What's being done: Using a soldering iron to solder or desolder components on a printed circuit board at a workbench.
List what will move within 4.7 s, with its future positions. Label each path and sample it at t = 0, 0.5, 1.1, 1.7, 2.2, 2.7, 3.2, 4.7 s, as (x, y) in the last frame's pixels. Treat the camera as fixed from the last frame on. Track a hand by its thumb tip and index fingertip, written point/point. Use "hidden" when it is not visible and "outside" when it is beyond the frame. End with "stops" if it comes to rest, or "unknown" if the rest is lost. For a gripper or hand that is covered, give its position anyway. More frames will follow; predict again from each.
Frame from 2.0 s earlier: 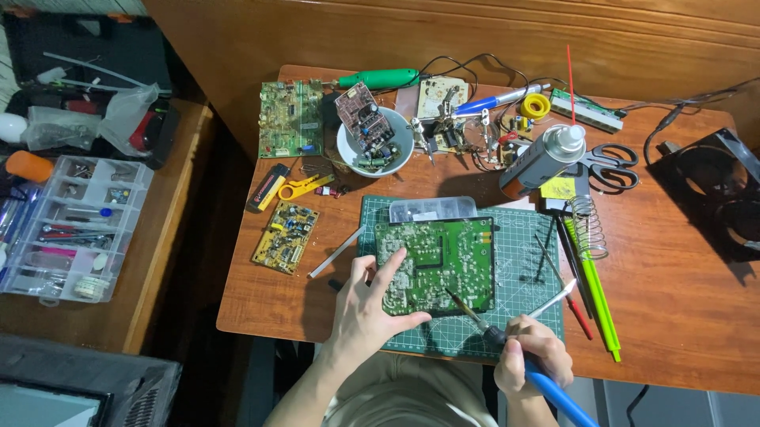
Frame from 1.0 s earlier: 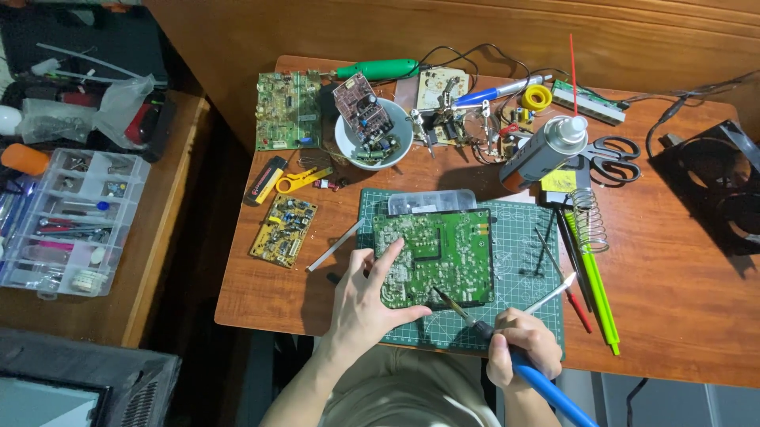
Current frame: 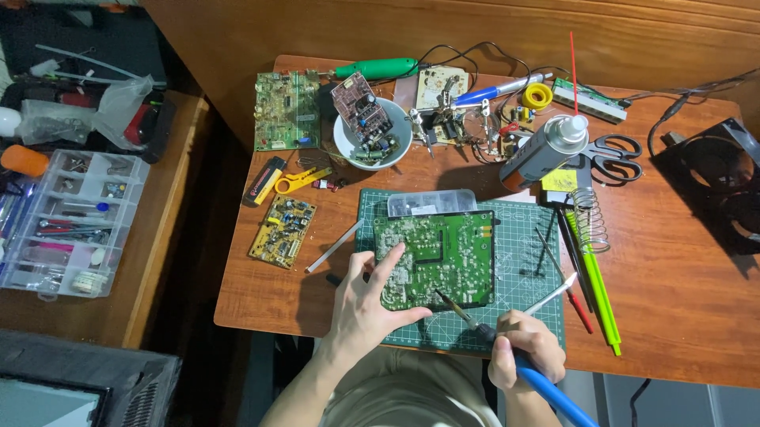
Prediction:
right hand: (503, 336)/(503, 347) (509, 337)/(508, 348) (510, 340)/(508, 349) (506, 336)/(506, 348) (509, 336)/(509, 347) (509, 335)/(509, 347) (512, 336)/(511, 348) (521, 336)/(517, 346)

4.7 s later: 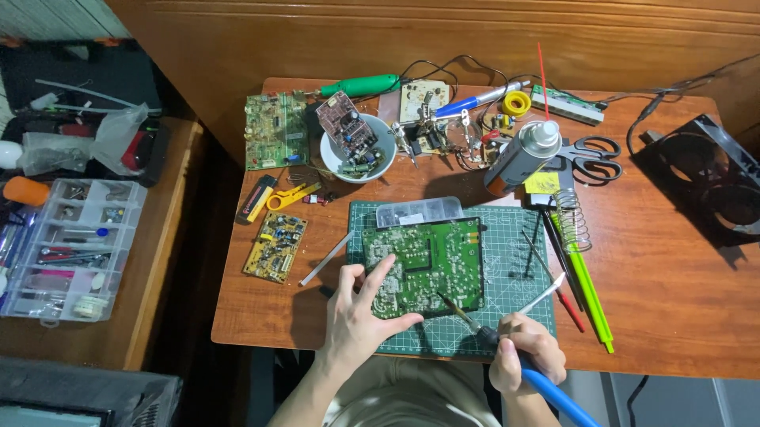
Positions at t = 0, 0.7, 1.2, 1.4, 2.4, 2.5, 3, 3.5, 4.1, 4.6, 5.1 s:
blue-handled soldering iron: (517, 361) (514, 355) (513, 353) (511, 354) (505, 353) (503, 352) (502, 352) (506, 351) stops
right hand: (507, 338)/(505, 348) (496, 329)/(498, 338) (497, 332)/(498, 341) (495, 332)/(495, 342) (497, 334)/(498, 345) (492, 334)/(494, 344) (490, 334)/(491, 343) (492, 332)/(494, 341) stops

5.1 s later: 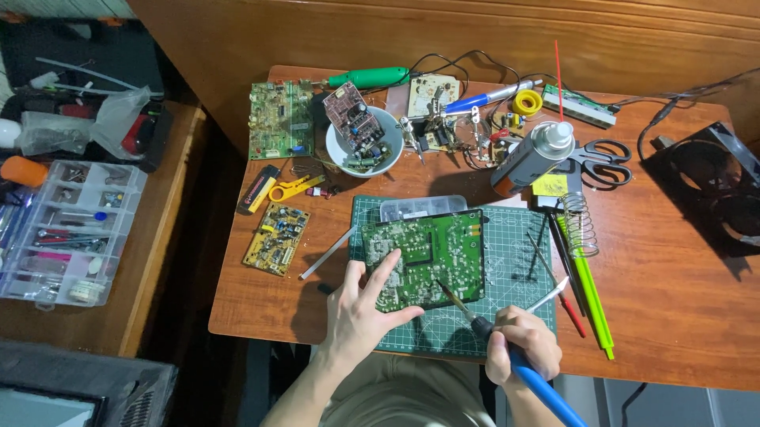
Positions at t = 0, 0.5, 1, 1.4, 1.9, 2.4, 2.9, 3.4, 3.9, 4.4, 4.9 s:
blue-handled soldering iron: (511, 355) (500, 353) (505, 357) (502, 356) (507, 355) (511, 355) (513, 355) (511, 355) (510, 355) (511, 352) (520, 341)
right hand: (498, 331)/(496, 340) (488, 330)/(488, 339) (491, 334)/(493, 343) (487, 333)/(487, 341) (493, 330)/(494, 340) (495, 331)/(496, 342) (502, 331)/(502, 341) (495, 330)/(497, 340) (494, 333)/(495, 342) (499, 329)/(497, 335) (495, 326)/(510, 317)

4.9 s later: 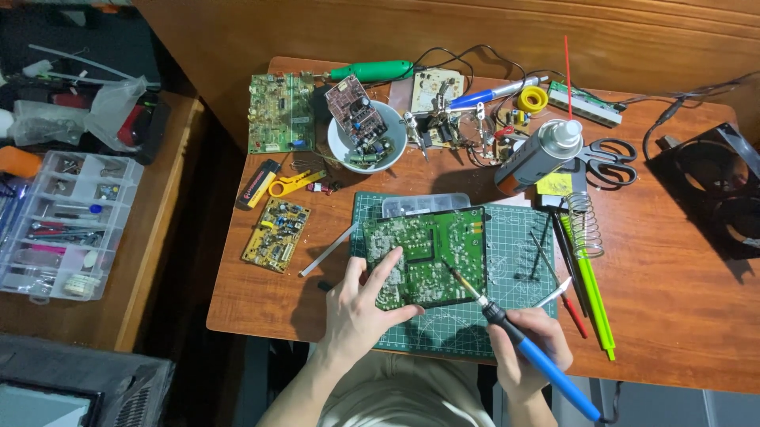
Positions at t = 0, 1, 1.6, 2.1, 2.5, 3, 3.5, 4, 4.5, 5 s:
blue-handled soldering iron: (522, 342) (503, 354) (504, 358) (504, 358) (499, 359) (497, 359) (498, 360) (499, 359) (501, 362) (490, 360)
right hand: (497, 326)/(513, 318) (489, 338)/(494, 340) (490, 339)/(494, 343) (491, 341)/(497, 346) (483, 341)/(487, 344) (480, 341)/(485, 344) (481, 340)/(486, 344) (482, 341)/(486, 343) (487, 346)/(490, 349) (476, 344)/(480, 347)

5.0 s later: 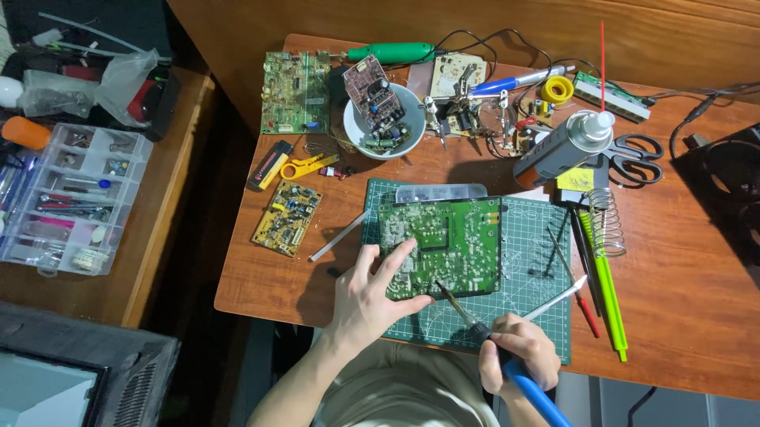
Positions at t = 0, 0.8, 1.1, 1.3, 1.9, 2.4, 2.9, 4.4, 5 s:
right hand: (490, 339)/(493, 342) (480, 333)/(485, 337) (478, 334)/(482, 338) (481, 337)/(486, 343) (483, 338)/(488, 341) (479, 336)/(486, 339) (482, 336)/(488, 340) (469, 333)/(476, 334) (475, 336)/(481, 337)

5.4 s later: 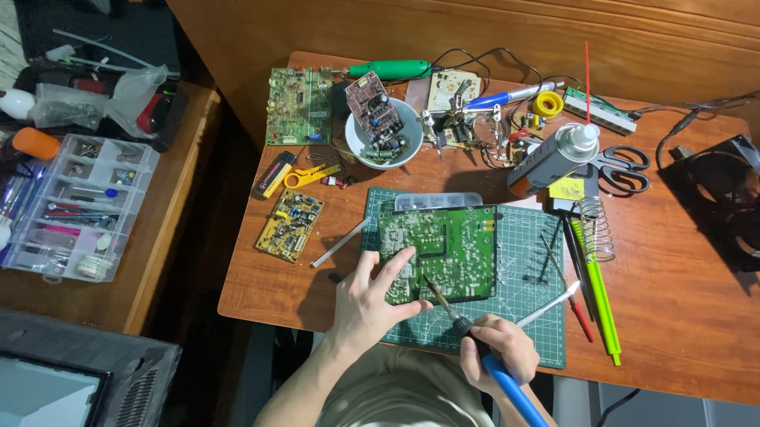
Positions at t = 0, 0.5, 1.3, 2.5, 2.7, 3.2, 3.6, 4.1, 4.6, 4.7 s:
blue-handled soldering iron: (486, 355) (496, 360) (511, 359) (589, 370) (592, 381) (589, 376) (585, 374) (586, 373) (591, 388) (590, 387)
left hand: (430, 301)/(411, 251) (427, 302)/(411, 252) (414, 303)/(410, 252) (424, 303)/(405, 250) (427, 301)/(412, 248) (435, 314)/(414, 239) stops
right hand: (466, 336)/(473, 335) (480, 339)/(483, 340) (505, 343)/(506, 346) (576, 347)/(574, 346) (575, 350)/(574, 352) (572, 346)/(569, 348) (571, 343)/(569, 346) (576, 343)/(570, 351) (581, 356)/(576, 366) (579, 355)/(574, 366)

